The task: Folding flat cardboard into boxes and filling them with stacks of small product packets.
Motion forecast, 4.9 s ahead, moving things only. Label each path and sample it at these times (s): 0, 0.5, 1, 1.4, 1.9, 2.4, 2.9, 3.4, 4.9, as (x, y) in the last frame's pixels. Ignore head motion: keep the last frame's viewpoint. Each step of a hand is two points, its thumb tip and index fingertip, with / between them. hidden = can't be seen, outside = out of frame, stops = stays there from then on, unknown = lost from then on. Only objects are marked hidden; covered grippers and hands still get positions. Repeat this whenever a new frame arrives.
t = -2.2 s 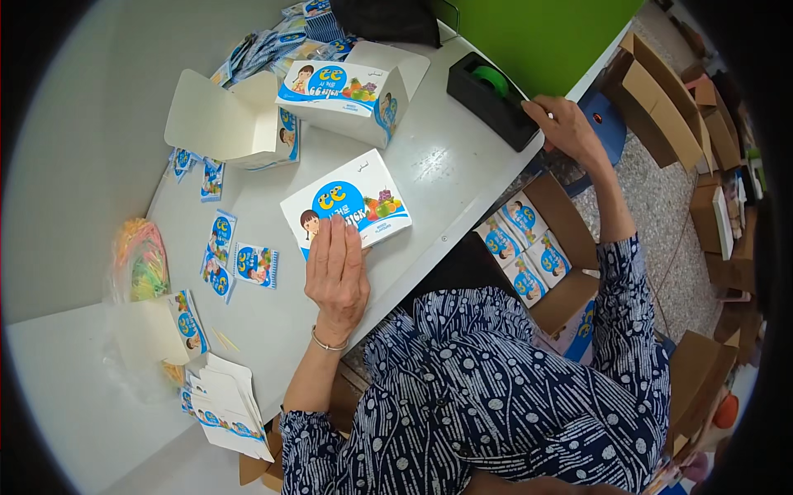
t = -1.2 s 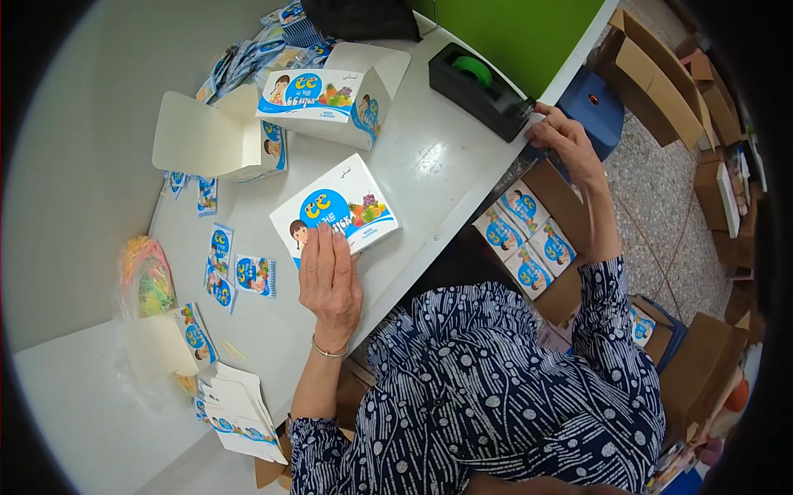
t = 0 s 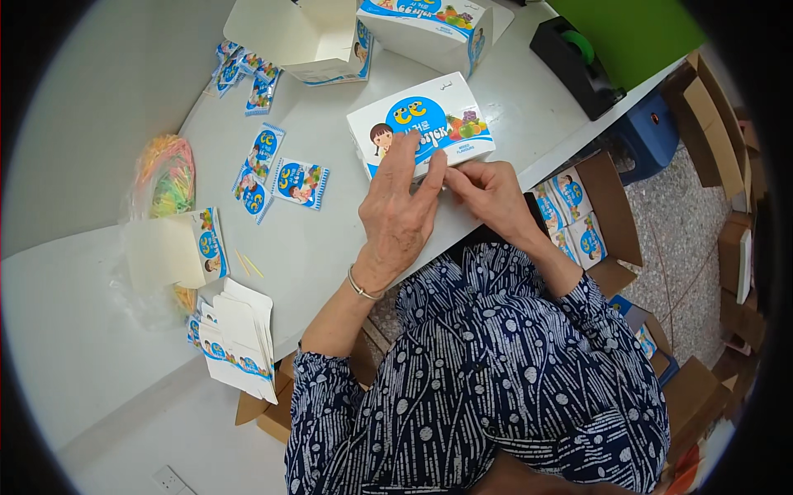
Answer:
closed printed product box: (420, 129) (424, 137) (585, 194) (582, 217) (571, 197) hidden hidden hidden hidden
open printed product box: (428, 31) (428, 31) (428, 31) (428, 31) (428, 31) (456, 74) (488, 73) (512, 51) (522, 70)
open printed product box: (310, 40) (310, 40) (310, 40) (310, 40) (310, 40) (310, 40) (306, 29) (176, 156) (177, 159)
heap of small product packets: outside outside outside outside outside outside outside outside (355, 59)
left hand: (429, 187)/(443, 158) (410, 135)/(395, 101) (536, 245)/(564, 194) (537, 255)/(557, 224) (485, 110)/(493, 52) (469, 147)/(469, 90) (362, 61)/(349, 57) (221, 128)/(210, 126) (444, 9)/outside
right hand: (448, 172)/(450, 185) (440, 196)/(436, 175) (597, 234)/(599, 182) (597, 225)/(605, 213) (555, 215)/(565, 202) (547, 196)/(567, 152) (526, 145)/(537, 143) (539, 120)/(549, 115) (533, 144)/(558, 100)

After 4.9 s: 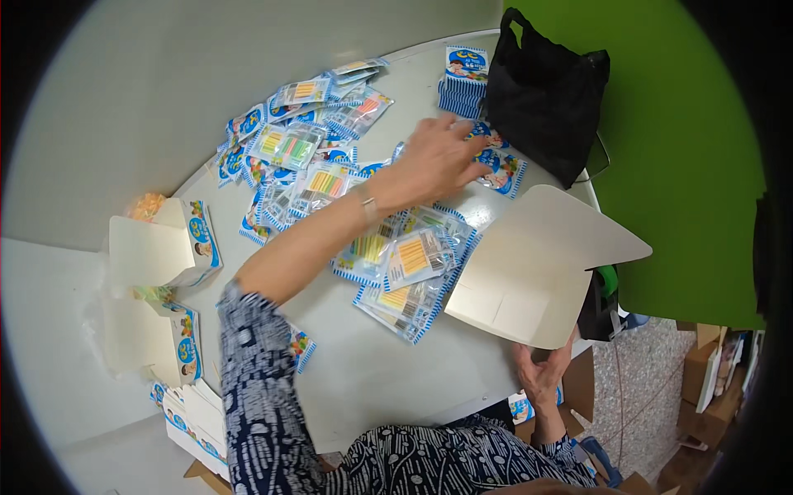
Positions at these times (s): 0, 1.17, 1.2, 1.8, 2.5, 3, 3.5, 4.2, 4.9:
open printed product box: (533, 272) (528, 259) (527, 256) (526, 250) (521, 286) stops
heap of small product packets: (365, 210) (341, 230) (339, 231) (326, 280) (307, 274) (315, 289) stops
small stack of product packets: hidden hidden hidden (400, 341) (400, 341) (410, 331) (413, 335) (397, 356) (403, 360)
left hand: (479, 173)/(475, 147) (362, 150)/(347, 124) (360, 152)/(345, 126) (328, 258)/(323, 238) (348, 291)/(343, 260) (401, 312)/(396, 271) (397, 342)/(403, 310) (380, 351)/(381, 323) (402, 379)/(388, 310)
right hand: (515, 343)/(556, 306) (514, 329)/(544, 299) (514, 326)/(544, 296) (524, 313)/(558, 289) (451, 359)/(462, 342) (425, 335)/(439, 308) (432, 341)/(433, 326) (429, 342)/(431, 320) (432, 360)/(438, 328)

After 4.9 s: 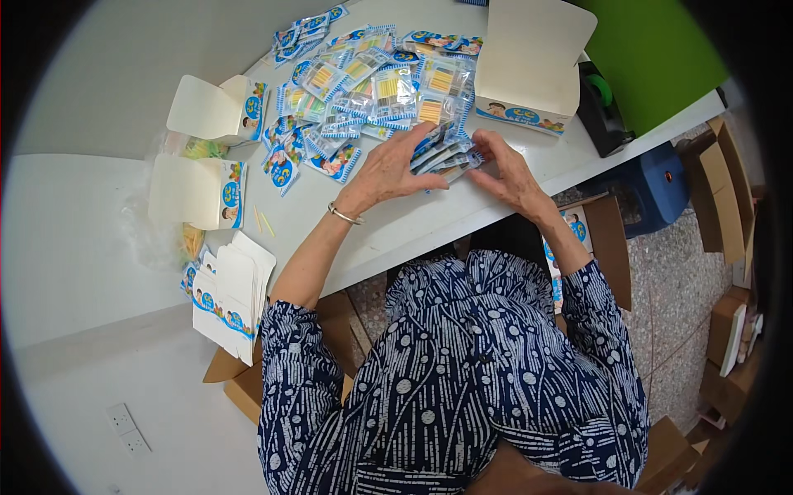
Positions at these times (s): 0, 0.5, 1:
left hand: (445, 187)/(429, 125) (447, 206)/(435, 132) (434, 186)/(427, 122)

